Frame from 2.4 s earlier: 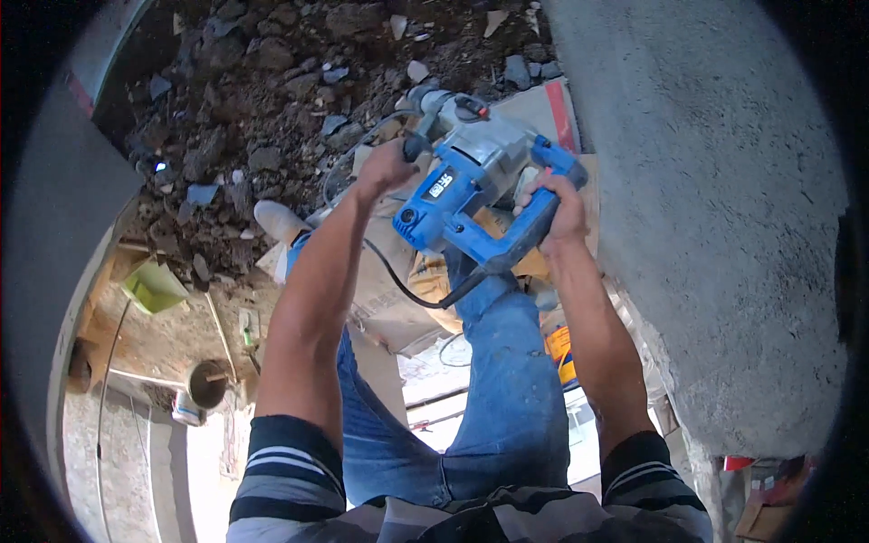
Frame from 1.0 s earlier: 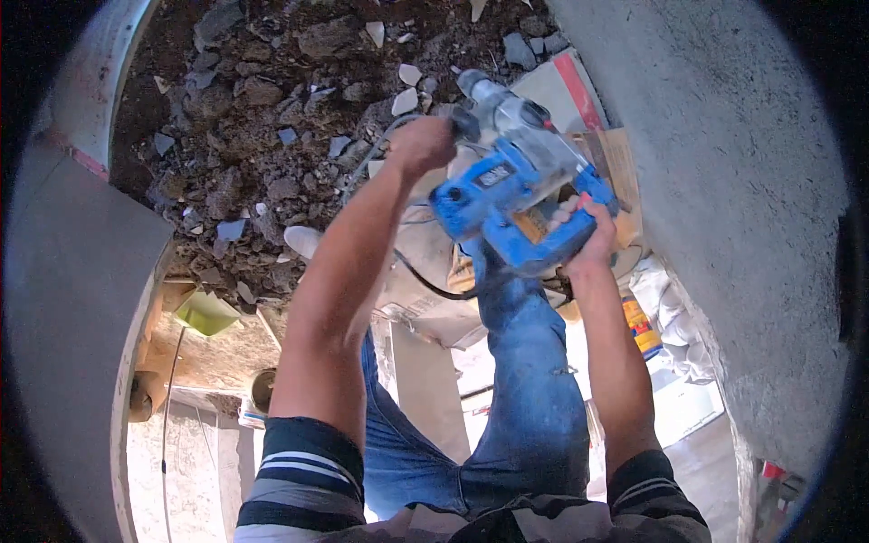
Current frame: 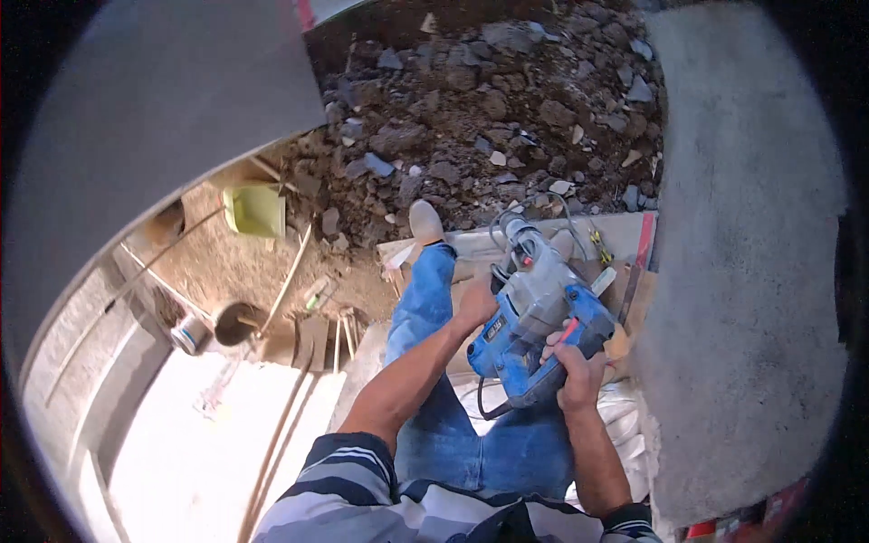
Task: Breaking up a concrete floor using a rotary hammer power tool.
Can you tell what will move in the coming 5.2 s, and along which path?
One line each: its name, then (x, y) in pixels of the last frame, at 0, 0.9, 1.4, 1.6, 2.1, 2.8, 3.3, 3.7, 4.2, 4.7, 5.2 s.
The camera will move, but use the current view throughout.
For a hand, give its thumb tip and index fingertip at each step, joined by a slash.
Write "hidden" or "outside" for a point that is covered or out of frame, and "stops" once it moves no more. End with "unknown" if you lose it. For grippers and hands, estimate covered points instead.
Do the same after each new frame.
blue and grey rotary hammer: (534, 315) (574, 435) (538, 501) (531, 518) (535, 488) (598, 393) (556, 341) (561, 340) (562, 357) stops
left hand: (500, 290)/(488, 279) (320, 347)/(318, 346) (282, 428)/(285, 420) (263, 431)/(265, 422) (247, 428)/(248, 417) (228, 413)/(225, 402) (227, 418)/(220, 411) (235, 402)/(228, 399) (264, 390)/(267, 382) (279, 268)/(280, 274) (245, 25)/(241, 42)
right hand: (559, 343)/(566, 322) (544, 471)/(556, 453) (539, 503)/(545, 497) (527, 502)/(527, 500) (536, 460)/(531, 462) (572, 384)/(575, 380) (513, 336)/(525, 333) (516, 340)/(529, 339) (480, 420)/(481, 417) (550, 421)/(548, 418) (616, 294)/(623, 292)

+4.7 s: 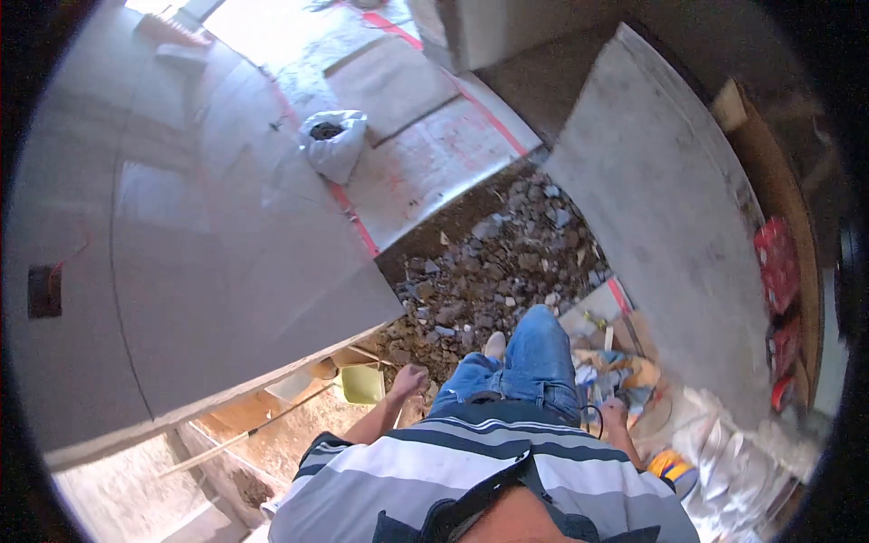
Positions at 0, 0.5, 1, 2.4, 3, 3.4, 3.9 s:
left hand: (424, 374)/(424, 379) (403, 256)/(398, 263) (399, 239)/(403, 234) (518, 60)/(518, 58) (495, 70)/(496, 67) (467, 73)/(466, 72) (506, 96)/(508, 96)
right hand: (602, 404)/(603, 407) (592, 318)/(597, 316) (574, 198)/(575, 202) (329, 123)/(327, 127) (338, 154)/(337, 156) (323, 221)/(324, 223) (324, 170)/(322, 170)

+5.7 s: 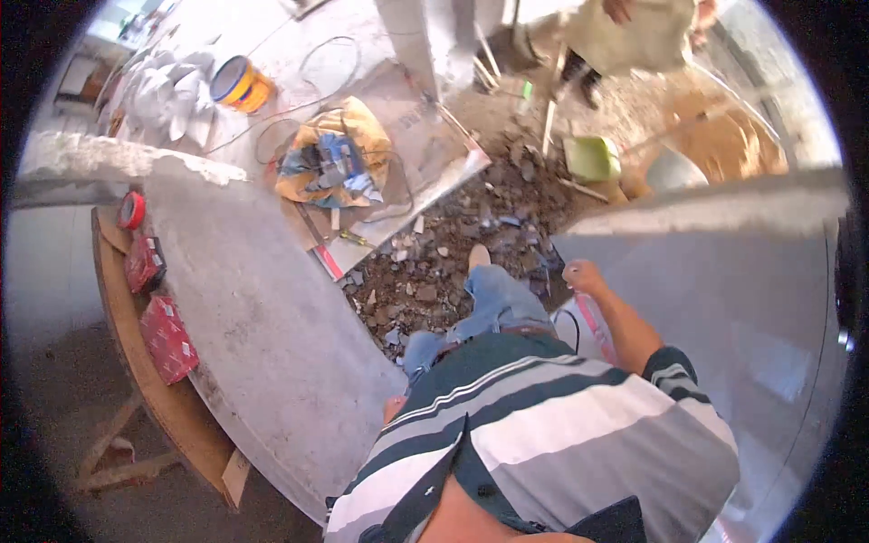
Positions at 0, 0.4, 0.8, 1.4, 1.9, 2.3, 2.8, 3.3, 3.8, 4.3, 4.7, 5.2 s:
left hand: (403, 398)/(402, 400) (407, 343)/(408, 345) (353, 200)/(352, 205) (335, 183)/(334, 188) (302, 118)/(302, 123) (270, 85)/(272, 88) (225, 43)/(225, 45) (213, 44)/(214, 46) (206, 34)/(206, 36) (198, 6)/(197, 8) (206, 9)/(205, 11) outside
right hand: (566, 280)/(568, 280) (569, 217)/(572, 220) (478, 119)/(479, 121) (334, 37)/(338, 41) (343, 7)/(347, 11) outside outside outside outside outside outside outside

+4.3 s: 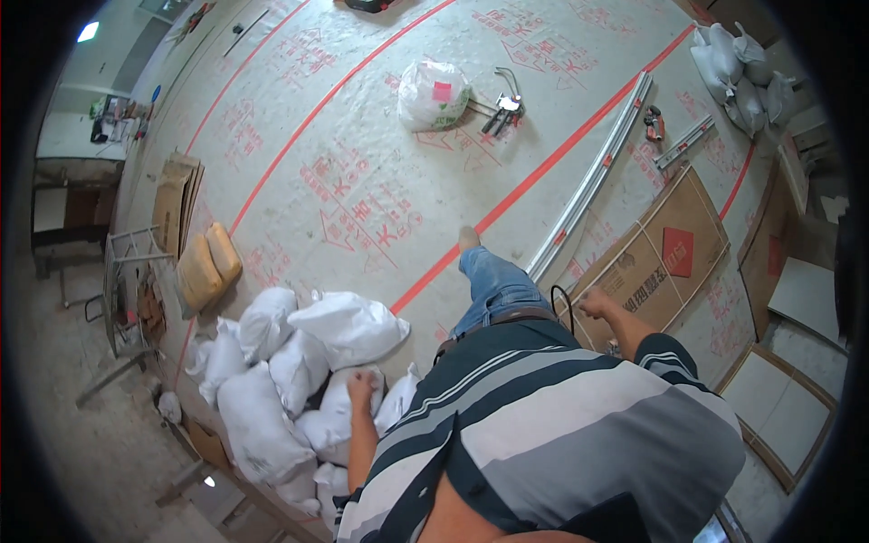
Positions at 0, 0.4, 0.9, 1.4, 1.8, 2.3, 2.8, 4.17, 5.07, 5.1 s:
left hand: (371, 373)/(372, 375) (361, 328)/(361, 332) (258, 141)/(260, 146) (258, 104)/(259, 109) (261, 90)/(260, 97) (248, 17)/(249, 21) (261, 12)/(259, 17) outside stops
right hand: (581, 300)/(583, 302) (502, 127)/(507, 133) (458, 137)/(462, 142) (397, 27)/(403, 32) outside outside outside outside outside outside

